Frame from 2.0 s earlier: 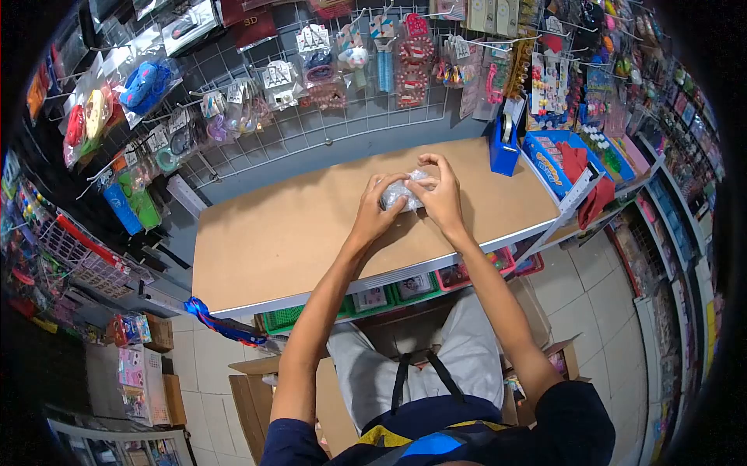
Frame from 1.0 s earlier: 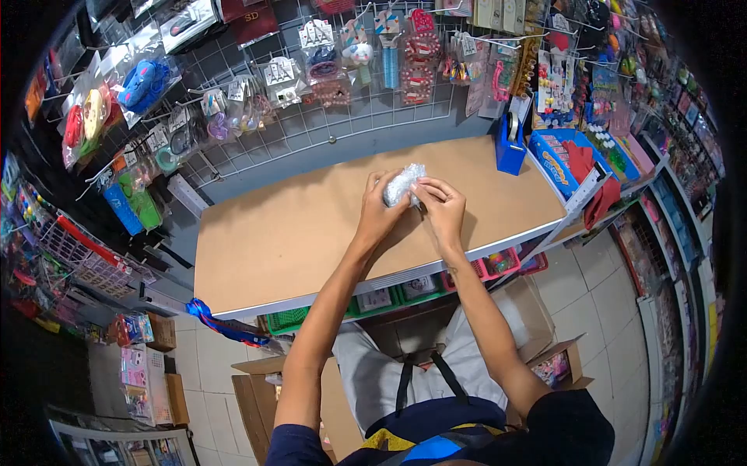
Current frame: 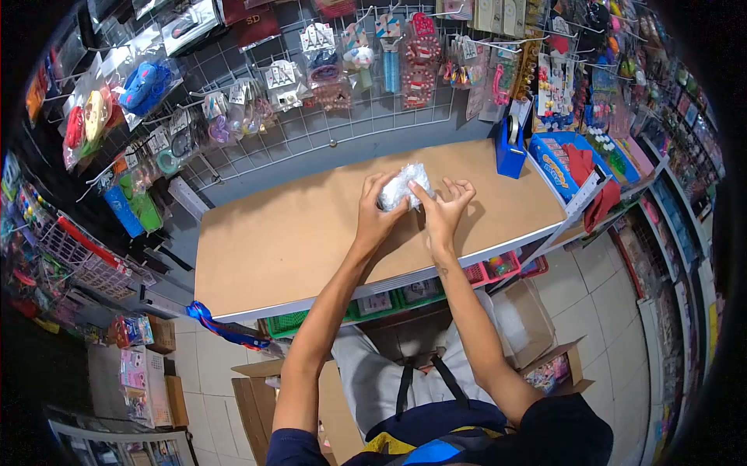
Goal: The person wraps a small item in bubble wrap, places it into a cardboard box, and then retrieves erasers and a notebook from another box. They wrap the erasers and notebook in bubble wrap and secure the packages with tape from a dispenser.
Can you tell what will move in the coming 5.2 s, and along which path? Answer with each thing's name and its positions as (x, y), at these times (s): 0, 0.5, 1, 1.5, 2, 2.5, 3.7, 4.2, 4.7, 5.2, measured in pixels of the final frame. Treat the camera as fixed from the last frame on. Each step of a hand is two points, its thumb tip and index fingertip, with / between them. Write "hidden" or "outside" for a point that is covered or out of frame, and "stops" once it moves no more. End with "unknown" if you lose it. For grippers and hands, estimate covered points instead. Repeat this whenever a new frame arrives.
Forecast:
small bubble-wrapped package: (404, 188) (420, 196) (423, 191) (382, 233) (314, 442) hidden hidden hidden hidden hidden
left hand: (406, 198)/(396, 171) (424, 214)/(418, 178) (419, 195)/(411, 181) (382, 247)/(365, 226) (312, 443)/(312, 439) (318, 420)/(318, 428) (465, 271)/(480, 228) (452, 264)/(465, 224) (460, 272)/(472, 227) (457, 266)/(474, 227)
right hand: (419, 180)/(446, 175) (430, 183)/(441, 177) (435, 198)/(432, 191) (439, 216)/(430, 207) (437, 211)/(433, 205) (442, 206)/(438, 200) (518, 339)/(515, 343) (503, 343)/(506, 345) (505, 346)/(509, 354) (505, 339)/(510, 349)

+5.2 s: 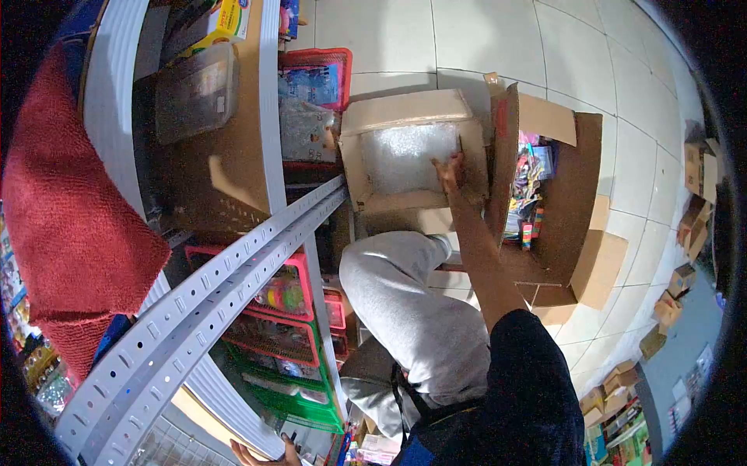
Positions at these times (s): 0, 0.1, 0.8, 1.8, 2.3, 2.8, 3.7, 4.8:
clear bubble wrap sheet: (410, 158) (411, 158) (413, 163) outside outside (243, 445) (246, 450) (230, 442)
left hand: (283, 433)/(240, 445) (284, 434)/(240, 446) (286, 440)/(239, 448) outside outside (258, 464)/(255, 462) unknown
right hand: (431, 158)/(449, 154) (434, 157)/(449, 156) (435, 153)/(441, 152) outside outside (222, 444)/(203, 430) (253, 459)/(217, 439) (538, 193)/(536, 187)

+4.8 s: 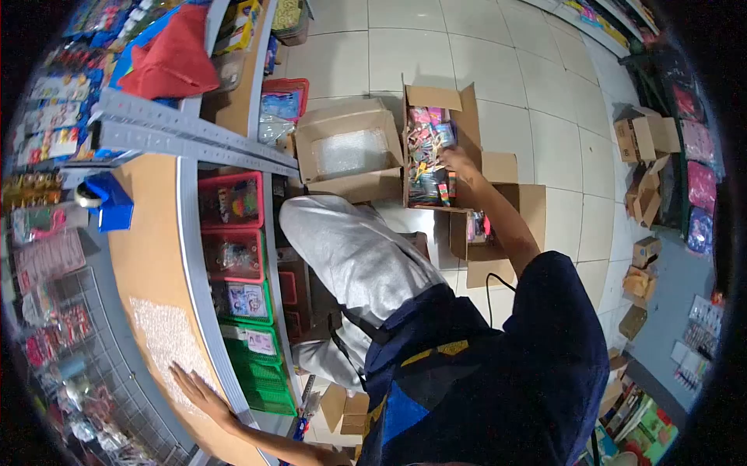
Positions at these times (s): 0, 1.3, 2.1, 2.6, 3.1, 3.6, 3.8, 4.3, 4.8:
rainbow striped eraser: (444, 192) (444, 192) (440, 193) (442, 189) (444, 184) (446, 179) (434, 142) (211, 395) (213, 438)
rainbow striped eraser: (452, 185) hidden hidden hidden hidden hidden (459, 145) (249, 356) (206, 383)
left hand: (191, 375)/(174, 364) (188, 384)/(173, 378) (189, 374)/(172, 365) (188, 373)/(171, 365) (187, 369)/(170, 363) (189, 374)/(171, 366) (187, 381)/(165, 380) (236, 360)/(206, 350) (214, 420)/(207, 400)
right hand: (441, 153)/(441, 153) (438, 144)/(435, 143) (431, 184)/(430, 185) (447, 185)/(451, 179) (440, 192)/(446, 180) (445, 172)/(453, 167) (416, 135)/(430, 133) (216, 371)/(205, 350) (190, 357)/(187, 357)

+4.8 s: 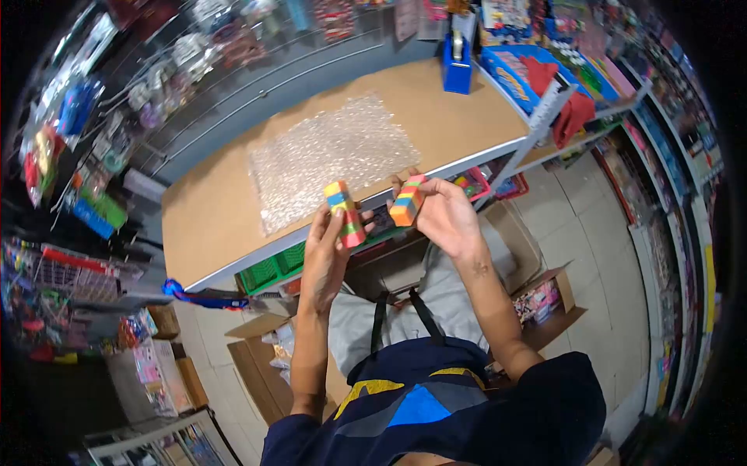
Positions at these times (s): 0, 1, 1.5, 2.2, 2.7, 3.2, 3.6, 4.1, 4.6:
rainbow striped eraser: (344, 213) (317, 173) (310, 166) (316, 164) (315, 152) stops
rainbow striped eraser: (409, 199) (327, 126) (320, 146) (319, 145) (320, 134) (319, 128) (312, 143) stops
left hand: (336, 210)/(346, 198) (311, 189)/(301, 162) (302, 179)/(294, 162) (311, 171)/(301, 156) (309, 156)/(301, 152) (308, 169)/(297, 150) (307, 170)/(285, 141) (311, 173)/(299, 145) (311, 172)/(303, 140)
right hand: (424, 179)/(410, 172) (323, 136)/(321, 122) (326, 146)/(316, 137) (324, 142)/(319, 137) (327, 141)/(323, 131) (327, 125)/(326, 121) (324, 145)/(319, 138) (338, 163)/(321, 139) (316, 120)/(317, 98)

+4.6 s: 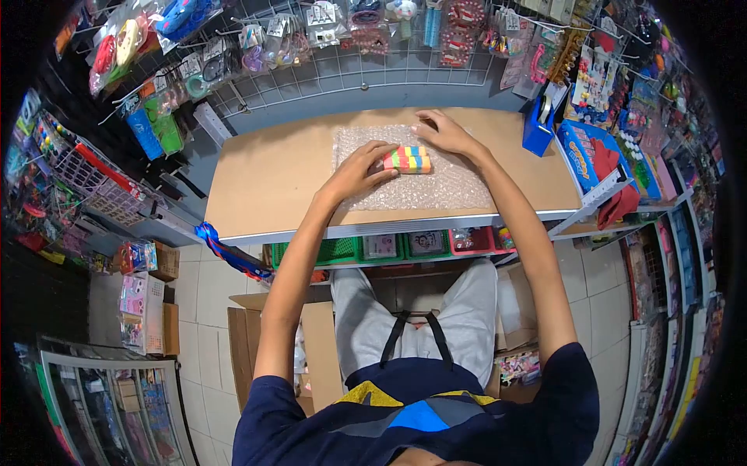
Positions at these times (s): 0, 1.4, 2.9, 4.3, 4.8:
left hand: (397, 176)/(398, 145) (393, 173)/(402, 162) (393, 167)/(397, 157) (350, 173)/(366, 149) (324, 152)/(322, 135)
right hand: (411, 131)/(415, 111) (424, 209)/(421, 190) (465, 177)/(453, 161) (414, 155)/(411, 147) (418, 159)/(416, 152)

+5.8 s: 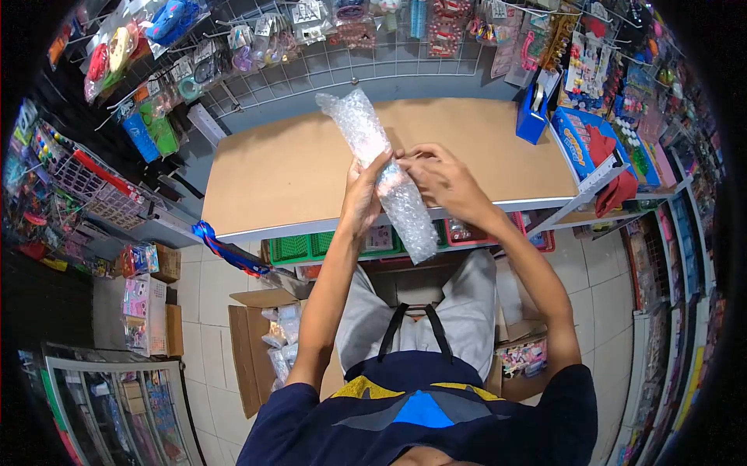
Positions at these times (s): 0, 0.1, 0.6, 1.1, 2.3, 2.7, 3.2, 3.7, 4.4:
clear bubble wrap sheet: (384, 174) (378, 175) (387, 179) (383, 172) (373, 146) (375, 146) (389, 150) (387, 153) (380, 151)
left hand: (385, 151)/(388, 148) (381, 149)/(388, 151) (396, 157)/(394, 158) (399, 161)/(391, 151) (362, 154)/(389, 144) (400, 192)/(379, 148) (395, 201)/(382, 151) (394, 199)/(382, 152) (376, 168)/(384, 154)
right hand: (413, 181)/(403, 165) (431, 179)/(424, 153) (415, 212)/(410, 213) (413, 212)/(405, 208) (391, 175)/(396, 165) (398, 177)/(396, 158) (400, 191)/(386, 168) (399, 183)/(393, 164) (394, 174)/(398, 160)

